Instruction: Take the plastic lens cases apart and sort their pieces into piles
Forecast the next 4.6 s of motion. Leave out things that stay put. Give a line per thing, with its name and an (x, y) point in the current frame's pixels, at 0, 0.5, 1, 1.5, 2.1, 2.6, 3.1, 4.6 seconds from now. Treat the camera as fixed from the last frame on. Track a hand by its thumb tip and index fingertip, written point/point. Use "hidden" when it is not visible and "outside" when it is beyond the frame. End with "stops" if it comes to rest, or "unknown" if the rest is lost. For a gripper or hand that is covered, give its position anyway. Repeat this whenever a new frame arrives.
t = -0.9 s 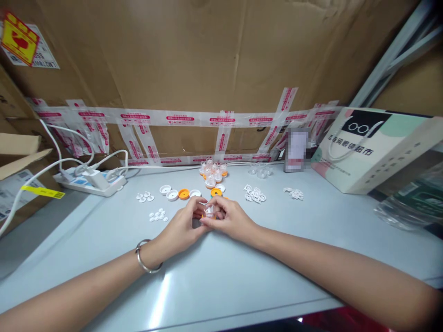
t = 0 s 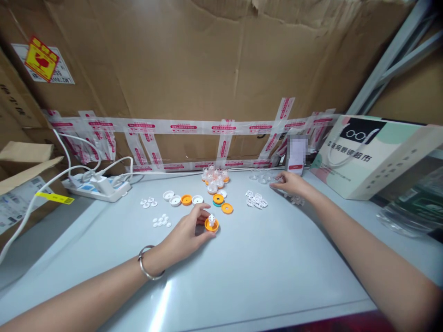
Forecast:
white lens basket holder: (212, 219) (211, 222) (213, 222) (219, 210) (213, 215) (214, 220) stops
left hand: (214, 233)/(212, 210) (218, 236)/(214, 216) (220, 234)/(208, 229) (221, 235)/(214, 208) (209, 222)/(215, 210) (207, 223)/(217, 216) (206, 228)/(215, 222) (209, 224)/(217, 219)
right hand: (270, 185)/(276, 182) (239, 194)/(243, 189) (212, 227)/(211, 226) (214, 216)/(219, 211) (215, 221)/(211, 217) (217, 215)/(208, 221) (214, 222)/(206, 220) (214, 218)/(210, 218)

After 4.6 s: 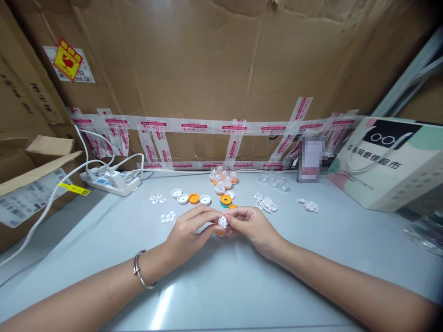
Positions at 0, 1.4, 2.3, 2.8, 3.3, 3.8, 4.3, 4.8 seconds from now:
white lens basket holder: (222, 222) (222, 218) (222, 219) (223, 219) (223, 222) (212, 209) (215, 211) (218, 212)
white perforated basket flap: hidden hidden (223, 219) (223, 218) (224, 216) (251, 185) (279, 199) hidden
left hand: (217, 225)/(225, 220) (219, 222)/(221, 220) (212, 222)/(224, 215) (212, 222)/(227, 216) (211, 224)/(227, 221) (210, 212)/(215, 204) (212, 217)/(213, 209) (215, 219)/(211, 209)
right hand: (222, 218)/(218, 219) (233, 211)/(226, 211) (226, 218)/(216, 214) (227, 218)/(217, 214) (226, 216)/(220, 215) (257, 184)/(254, 185) (280, 198)/(282, 199) (244, 199)/(241, 196)

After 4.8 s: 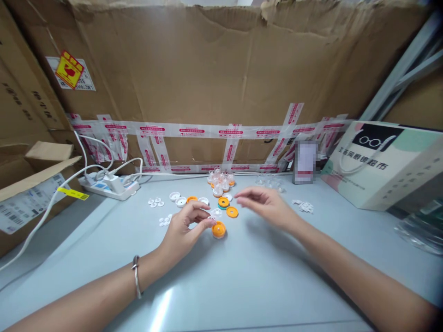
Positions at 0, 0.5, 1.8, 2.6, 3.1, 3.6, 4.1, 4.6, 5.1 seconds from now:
white lens basket holder: (215, 213) (244, 194) hidden hidden hidden hidden hidden hidden hidden
orange lens case cap: (219, 230) (219, 228) (219, 228) (195, 192) stops
left hand: (212, 220)/(208, 211) (219, 231)/(215, 224) (218, 238)/(220, 230) (216, 240)/(219, 232) (216, 239)/(220, 231) (215, 234)/(219, 232) (217, 232)/(216, 232) (214, 230)/(213, 233) (181, 211)/(182, 215)
right hand: (240, 200)/(237, 198) (249, 193)/(248, 193) (223, 237)/(220, 226) (198, 196)/(197, 189) (208, 201)/(206, 201) (225, 237)/(216, 226) (221, 238)/(217, 228) (223, 236)/(220, 229) (222, 236)/(221, 229)

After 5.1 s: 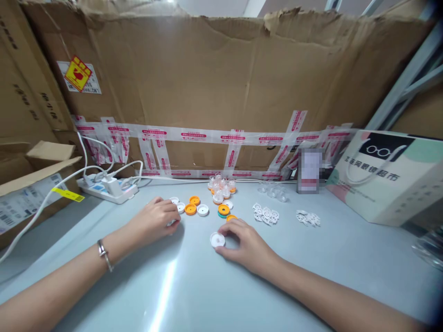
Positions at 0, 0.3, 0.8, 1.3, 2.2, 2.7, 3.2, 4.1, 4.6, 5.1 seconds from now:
small white plastic disc: hidden hidden hidden hidden (216, 232) (214, 231) (182, 223) hidden hidden hidden
left hand: (177, 218)/(178, 222) (173, 225)/(173, 230) (209, 249)/(212, 229) (217, 247)/(216, 239) (214, 242)/(219, 233) (212, 234)/(217, 234) (181, 223)/(181, 224) (210, 237)/(210, 239) stops
right hand: (220, 248)/(219, 239) (219, 248)/(219, 239) (215, 252)/(217, 239) (216, 247)/(214, 244) (218, 238)/(218, 237) (214, 232)/(214, 232) (223, 229)/(219, 224) (212, 244)/(210, 235) (213, 246)/(210, 235) (211, 250)/(210, 238)

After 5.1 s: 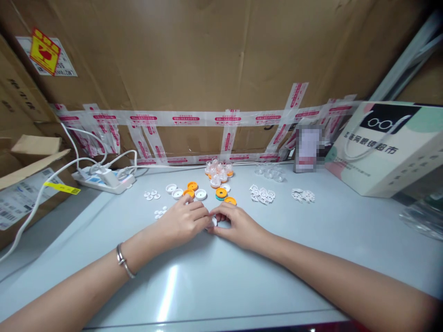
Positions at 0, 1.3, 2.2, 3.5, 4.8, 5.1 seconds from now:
white round lens case base: (214, 221) (215, 217) (209, 217) (224, 191) (232, 197) (231, 198)
small white round insert: hidden hidden hidden (208, 218) (143, 198) (146, 198)
left hand: (209, 221)/(207, 223) (208, 220)/(203, 223) (119, 201)/(118, 204) (194, 212)/(198, 210) (140, 199)/(143, 199) (145, 198)/(146, 199)
right hand: (210, 230)/(209, 220) (213, 223)/(210, 217) (212, 224)/(209, 214) (226, 198)/(225, 188) (231, 201)/(234, 193) (230, 202)/(233, 195)

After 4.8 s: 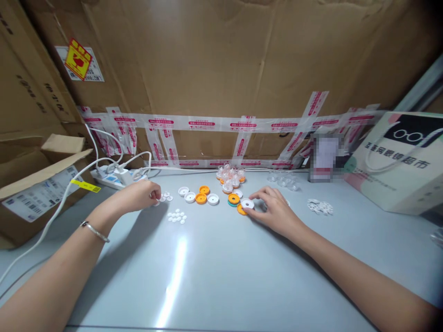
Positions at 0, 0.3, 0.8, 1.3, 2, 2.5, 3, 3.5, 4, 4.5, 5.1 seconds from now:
clear plastic lens case cup: hidden hidden hidden (241, 174) (242, 182) (231, 217) (232, 210) (281, 178) (280, 180) hidden hidden
orange lens case cap: hidden hidden hidden (241, 180) (235, 188) (222, 224) stops
white lens basket holder: hidden hidden hidden hidden (241, 182) (227, 217) (227, 219) (225, 217) (225, 218) (225, 217) (228, 214)
left hand: (156, 201)/(158, 201) (160, 200)/(161, 200) (158, 199)/(160, 197) (167, 189)/(164, 186) (194, 198)/(194, 186) (233, 232)/(230, 225) (232, 233)/(230, 225) (229, 231)/(229, 224) (228, 231)/(230, 217) (229, 230)/(226, 219) (228, 229)/(224, 224)
right hand: (246, 209)/(248, 201) (245, 210)/(247, 203) (247, 203)/(247, 194) (246, 181)/(244, 167) (239, 189)/(242, 176) (225, 226)/(228, 214) (230, 220)/(227, 208) (277, 181)/(277, 176) (278, 182)/(279, 176) (228, 222)/(236, 216) (225, 217)/(230, 219)

